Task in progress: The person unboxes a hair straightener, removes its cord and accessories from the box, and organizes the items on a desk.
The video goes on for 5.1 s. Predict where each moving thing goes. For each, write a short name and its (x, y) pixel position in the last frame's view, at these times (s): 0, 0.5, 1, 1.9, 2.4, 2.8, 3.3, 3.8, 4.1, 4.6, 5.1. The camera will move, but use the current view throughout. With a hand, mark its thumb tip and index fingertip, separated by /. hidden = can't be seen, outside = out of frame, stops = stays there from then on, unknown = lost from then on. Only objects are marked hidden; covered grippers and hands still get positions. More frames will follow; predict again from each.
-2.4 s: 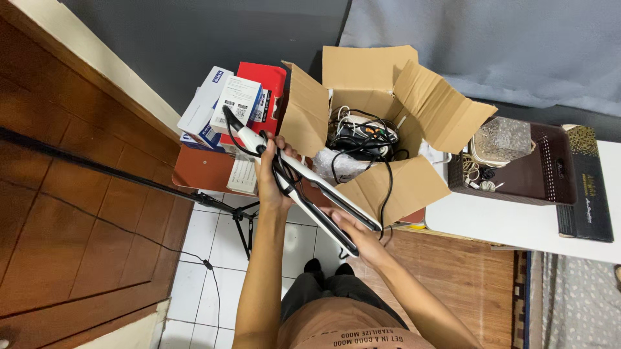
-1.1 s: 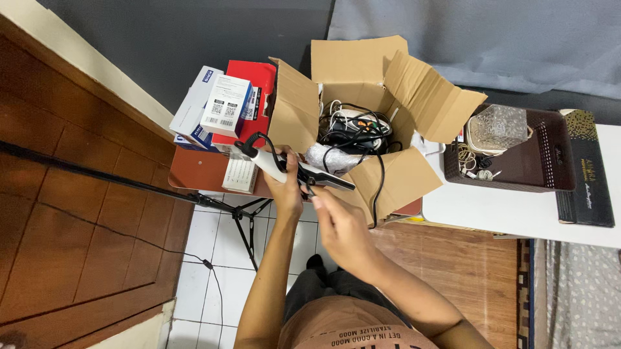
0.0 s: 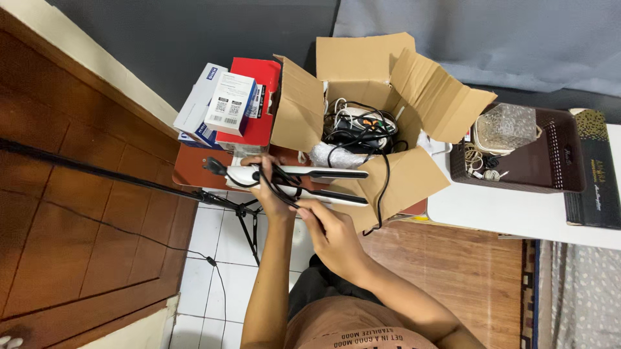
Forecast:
white hair straightener with black cord: (295, 182) (301, 188) (303, 197) (295, 188) (310, 197) (314, 208) (314, 207) (295, 197) (291, 192) (285, 192) (293, 186)
left hand: (269, 160)/(261, 160) (255, 174)/(253, 166) (264, 174)/(266, 163) (251, 163)/(253, 153) (294, 172)/(296, 160) (303, 184)/(318, 174) (300, 178)/(312, 167) (260, 161)/(271, 152) (251, 156)/(256, 152) (253, 155)/(256, 150) (275, 161)/(275, 157)
right hand: (302, 212)/(297, 205) (322, 214)/(315, 219) (343, 216)/(338, 209) (362, 209)/(361, 200) (315, 174)/(320, 163) (313, 161)/(314, 161) (319, 149)/(319, 146) (334, 188)/(330, 171) (337, 227)/(333, 206) (350, 234)/(345, 219) (319, 206)/(318, 195)

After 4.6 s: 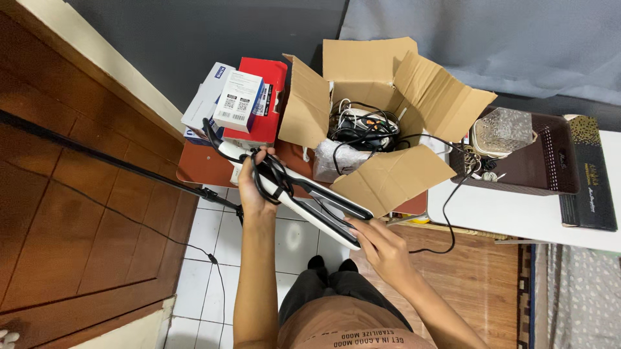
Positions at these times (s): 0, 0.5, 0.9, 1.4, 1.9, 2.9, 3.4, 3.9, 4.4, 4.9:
white hair straightener with black cord: (291, 190) (300, 184) (298, 182) (301, 179) (316, 196) (303, 196) (309, 195) (329, 201) (345, 193) (340, 180)
left hand: (260, 153)/(263, 148) (281, 160)/(281, 156) (279, 162)/(282, 153) (255, 158)/(265, 155) (276, 159)/(283, 157) (264, 162)/(271, 160) (267, 171)/(279, 163) (306, 174)/(314, 174) (327, 170)/(331, 164) (322, 183)/(329, 158)
right hand: (354, 233)/(350, 218) (326, 203)/(326, 192) (306, 203)/(305, 189) (290, 257)/(274, 233) (312, 214)/(313, 206) (350, 222)/(335, 212) (360, 223)/(354, 219) (354, 210)/(349, 214) (342, 207)/(358, 197) (335, 177)/(355, 174)

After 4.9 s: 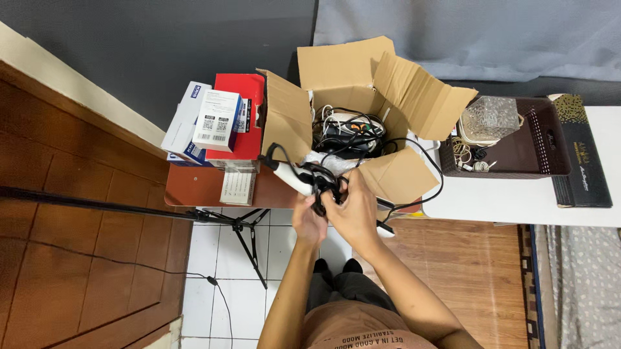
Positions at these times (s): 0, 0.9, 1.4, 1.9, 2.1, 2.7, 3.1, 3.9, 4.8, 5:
white hair straightener with black cord: (328, 192) (306, 206) (293, 200) (289, 195) (287, 194) (293, 190) (304, 187) (298, 188) (300, 195) (300, 200)
left hand: (310, 197)/(316, 169) (303, 190)/(303, 171) (267, 184)/(270, 165) (261, 183)/(261, 167) (258, 181)/(260, 166) (287, 177)/(277, 160) (299, 176)/(288, 164) (283, 179)/(285, 170) (257, 181)/(271, 170) (262, 184)/(280, 175)
right hand: (322, 190)/(342, 184) (316, 170)/(311, 171) (310, 195)/(301, 177) (322, 216)/(306, 196) (339, 228)/(331, 207) (360, 209)/(359, 200) (312, 226)/(301, 200) (313, 223)/(311, 209) (335, 226)/(333, 216) (353, 222)/(350, 207)

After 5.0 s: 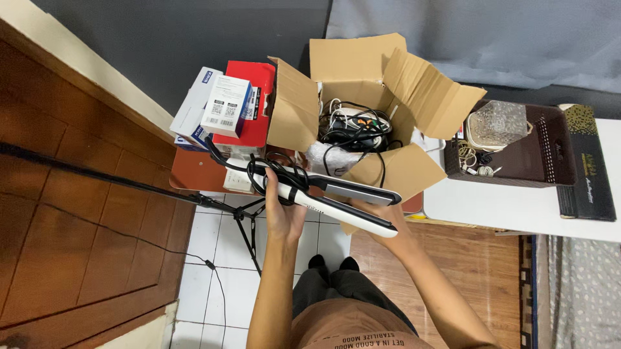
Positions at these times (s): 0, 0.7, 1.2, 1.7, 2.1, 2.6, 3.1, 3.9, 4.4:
white hair straightener with black cord: (305, 190) (300, 181) (296, 184) (307, 194) (323, 203) (330, 217) (326, 219) (292, 209) (294, 207)
left hand: (268, 172)/(286, 164) (254, 162)/(276, 155) (244, 162)/(272, 153) (268, 163)/(291, 156) (301, 172)/(313, 161) (313, 181)/(334, 178) (310, 180)/(349, 179) (250, 176)/(289, 157) (243, 179)/(265, 164)
right hand: (356, 216)/(353, 201) (385, 202)/(376, 190) (396, 215)/(397, 209) (420, 231)/(428, 225) (386, 197)/(393, 195) (362, 159)/(372, 156) (346, 135)/(357, 133) (312, 188)/(321, 190) (328, 210)/(323, 207)

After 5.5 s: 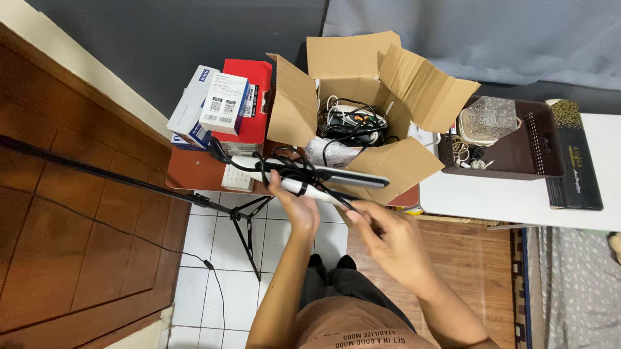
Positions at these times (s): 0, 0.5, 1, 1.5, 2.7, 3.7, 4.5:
white hair straightener with black cord: (305, 183) (322, 180) (333, 202) (325, 199) (331, 193) (318, 194) (320, 190)
left hand: (271, 173)/(292, 157) (283, 178)/(307, 166) (284, 181)/(316, 170) (271, 180)/(299, 169) (295, 177)/(327, 174) (302, 178)/(304, 167) (303, 175)/(304, 162)
right hand: (354, 218)/(351, 204) (323, 222)/(306, 198) (351, 225)/(331, 210) (354, 241)/(344, 228) (340, 230)/(349, 210) (392, 218)/(370, 209) (352, 234)/(362, 206)

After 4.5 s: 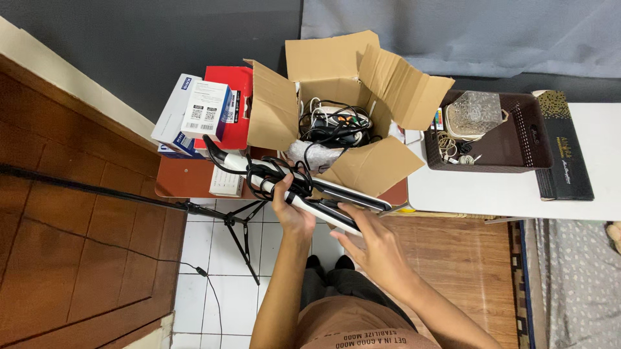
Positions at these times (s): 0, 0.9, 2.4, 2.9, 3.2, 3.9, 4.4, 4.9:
white hair straightener with black cord: (303, 193) (315, 189) (331, 177) (326, 159) (331, 138) (321, 111) (320, 113) (326, 117)
left hand: (287, 178)/(287, 166) (305, 171)/(323, 164) (323, 182)/(337, 174) (272, 169)/(281, 163) (261, 158)/(258, 150) (308, 139)/(305, 126) (307, 122)/(309, 114) (309, 123)/(309, 116)
right hand: (336, 234)/(344, 206) (335, 227)/(346, 190) (334, 204)/(335, 172) (318, 185)/(324, 166) (316, 158)/(331, 134) (314, 127)/(338, 108) stops

